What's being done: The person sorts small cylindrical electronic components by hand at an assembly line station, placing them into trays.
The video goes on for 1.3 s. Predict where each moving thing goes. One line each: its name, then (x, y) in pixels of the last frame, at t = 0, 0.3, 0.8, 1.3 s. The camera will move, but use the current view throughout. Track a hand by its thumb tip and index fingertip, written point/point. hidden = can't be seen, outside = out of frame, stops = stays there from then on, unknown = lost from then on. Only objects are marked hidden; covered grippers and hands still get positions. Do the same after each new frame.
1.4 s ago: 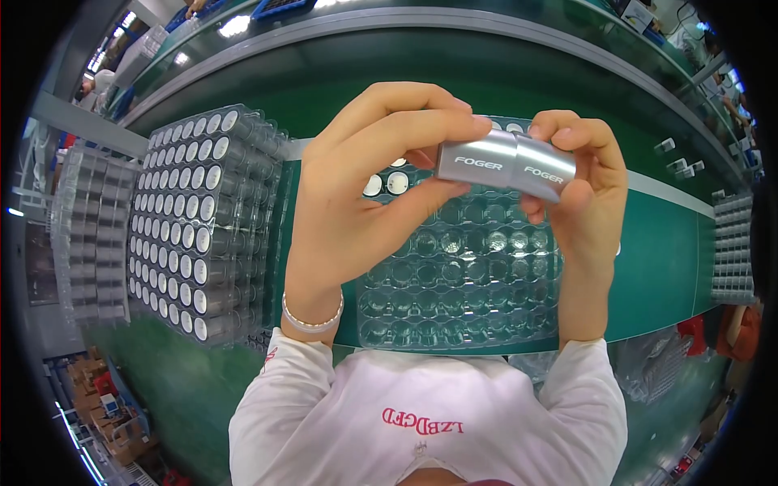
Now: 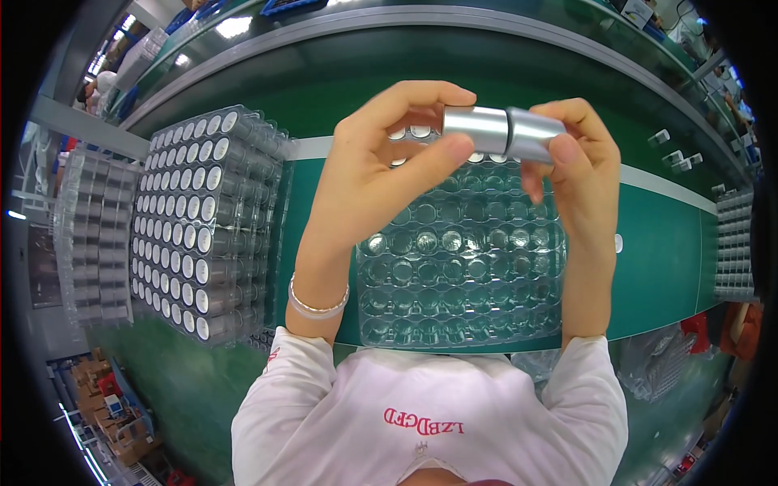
silver FOGER cylindrical component: (475, 129) (470, 142) (431, 121) (425, 178)
silver FOGER cylindrical component: (535, 135) (527, 147) (493, 122) (450, 178)
left hand: (464, 140)/(464, 109) (467, 174)/(454, 58) (425, 122)/(434, 101) (427, 145)/(413, 142)
right hand: (562, 133)/(546, 127) (516, 170)/(560, 129) (502, 139)/(502, 108) (472, 162)/(486, 143)

